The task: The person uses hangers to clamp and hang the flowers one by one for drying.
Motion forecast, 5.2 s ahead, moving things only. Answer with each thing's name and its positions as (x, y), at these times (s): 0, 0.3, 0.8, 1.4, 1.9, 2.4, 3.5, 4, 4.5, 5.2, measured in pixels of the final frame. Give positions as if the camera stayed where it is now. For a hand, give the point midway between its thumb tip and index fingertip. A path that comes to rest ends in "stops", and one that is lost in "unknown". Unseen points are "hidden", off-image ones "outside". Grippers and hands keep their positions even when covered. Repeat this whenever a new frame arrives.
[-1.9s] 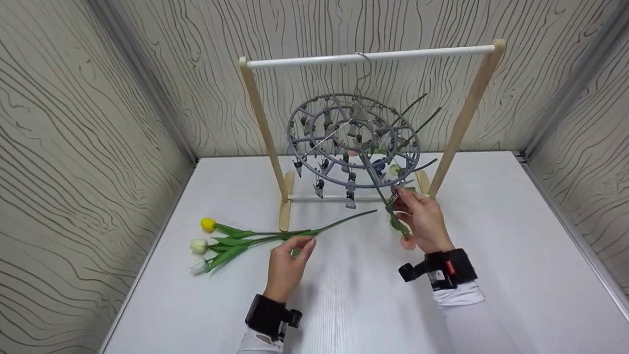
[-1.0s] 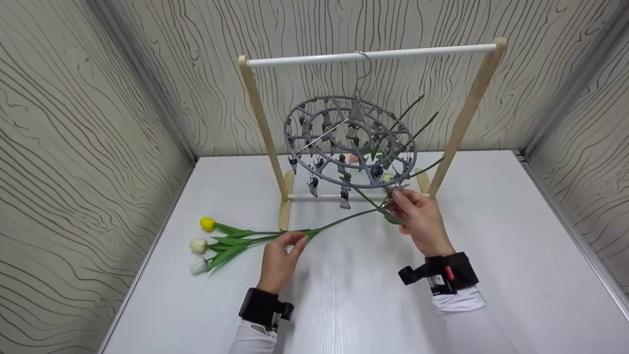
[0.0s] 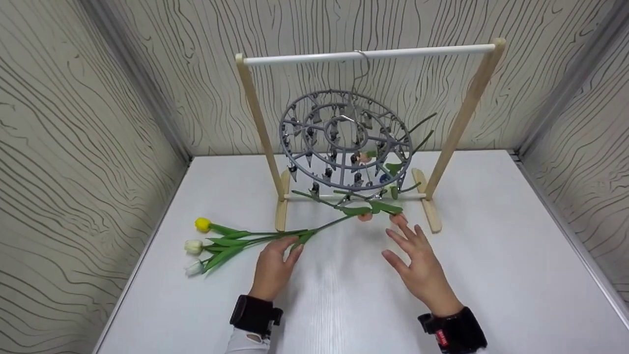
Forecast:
round gray clip hanger: (346, 140) (346, 140) (346, 140) (346, 140) (346, 140) (346, 140) (346, 140) (346, 140) (346, 140) (362, 140)
light blue tulip: (316, 230) (316, 230) (316, 230) (323, 244) (327, 252) (352, 259) (377, 270) (369, 265) (359, 260) (352, 247)
left hand: (309, 251) (309, 253) (320, 242) (325, 252) (329, 262) (358, 273) (381, 289) (375, 284) (366, 278) (361, 265)
right hand: (392, 249) (393, 263) (396, 275) (404, 277) (409, 276) (411, 271) (388, 270) (388, 259) (419, 207) (398, 199)

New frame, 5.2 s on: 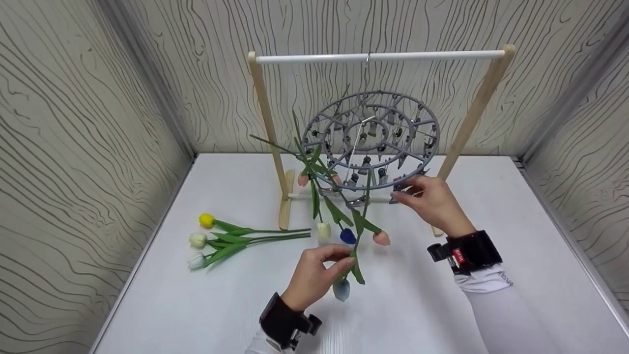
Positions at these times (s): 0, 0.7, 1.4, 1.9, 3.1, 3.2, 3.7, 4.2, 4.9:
light blue tulip: (356, 246) (352, 218) (355, 210) (358, 210) (356, 210) (355, 210) (348, 213) (335, 210) (314, 200)
left hand: (363, 265) (360, 236) (363, 226) (365, 226) (367, 228) (366, 228) (360, 230) (348, 228) (327, 217)
right hand: (401, 201) (393, 209) (388, 211) (390, 209) (381, 212) (379, 212) (371, 216) (374, 225) (386, 235)

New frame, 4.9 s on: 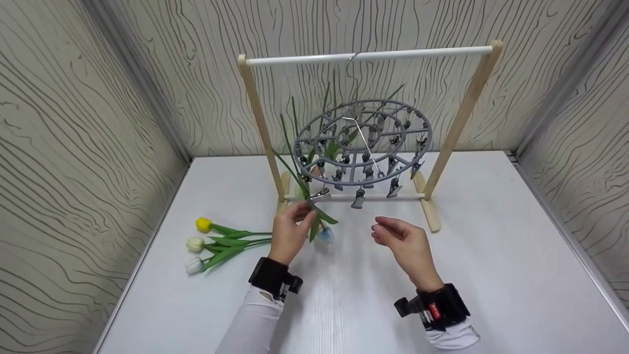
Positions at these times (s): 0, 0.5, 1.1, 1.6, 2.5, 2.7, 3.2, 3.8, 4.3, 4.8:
light blue tulip: (245, 246) (245, 246) (245, 246) (245, 246) (249, 247) (249, 246) (256, 236) (277, 238) (320, 247) (359, 252)
left hand: (323, 217) (316, 214) (301, 218) (277, 236) (262, 253) (262, 254) (266, 246) (289, 248) (331, 254) (370, 258)
right hand: (383, 233) (386, 236) (394, 246) (405, 261) (419, 266) (419, 266) (417, 266) (407, 270) (388, 270) (373, 275)

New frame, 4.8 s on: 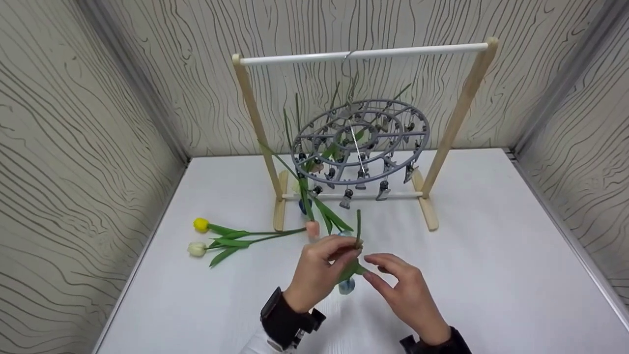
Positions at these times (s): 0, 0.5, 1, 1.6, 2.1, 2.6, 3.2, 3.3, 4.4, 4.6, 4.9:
light blue tulip: (356, 252) (367, 254) (369, 249) (364, 250) (361, 248) (361, 245) (357, 226) (357, 225) (351, 209) (354, 209) (356, 209)
left hand: (368, 257) (379, 257) (375, 261) (373, 264) (370, 264) (369, 261) (365, 245) (364, 243) (361, 226) stops
right hand: (371, 275) (370, 277) (372, 270) (375, 271) (409, 223) (399, 192) (392, 202) (392, 202) (385, 207) stops

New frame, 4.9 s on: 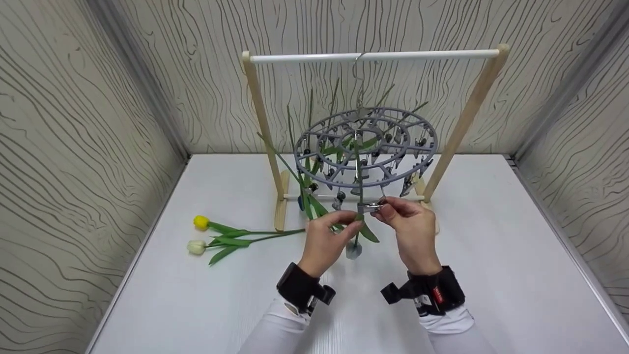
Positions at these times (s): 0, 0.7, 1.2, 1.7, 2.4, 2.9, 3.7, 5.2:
light blue tulip: (361, 210) (353, 212) (353, 213) (338, 210) (319, 202) (367, 205) stops
cream white tulip: (249, 240) (249, 240) (249, 240) (249, 240) (249, 240) (249, 240) (249, 240) (261, 256)
left hand: (369, 229) (364, 229) (357, 229) (348, 226) (335, 220) (323, 220) (263, 247) (270, 267)
right hand: (388, 210) (381, 213) (380, 219) (392, 242) (409, 254) (412, 256) (410, 270) (389, 285)

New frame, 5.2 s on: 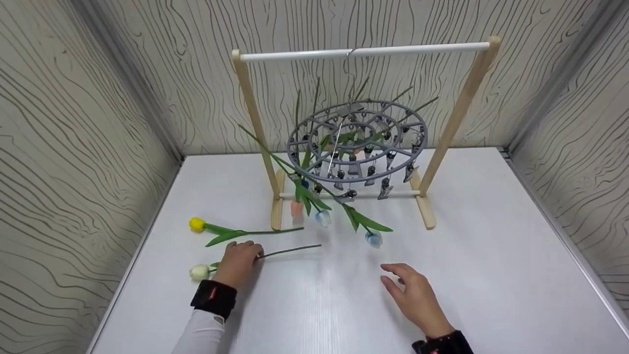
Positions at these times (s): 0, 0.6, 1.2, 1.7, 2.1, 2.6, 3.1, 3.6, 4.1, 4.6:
cream white tulip: (258, 256) (298, 261) (337, 256) (346, 251) (360, 248) (373, 242) (376, 241) (375, 241) (368, 243) (359, 239)
left hand: (267, 267) (309, 271) (346, 267) (356, 262) (365, 261) (371, 260) (376, 264) (378, 263) (375, 262) (368, 257)
right hand: (387, 281) (380, 275) (379, 267) (370, 259) (369, 250) (380, 241) (383, 240) (379, 244) (382, 237) (380, 202)

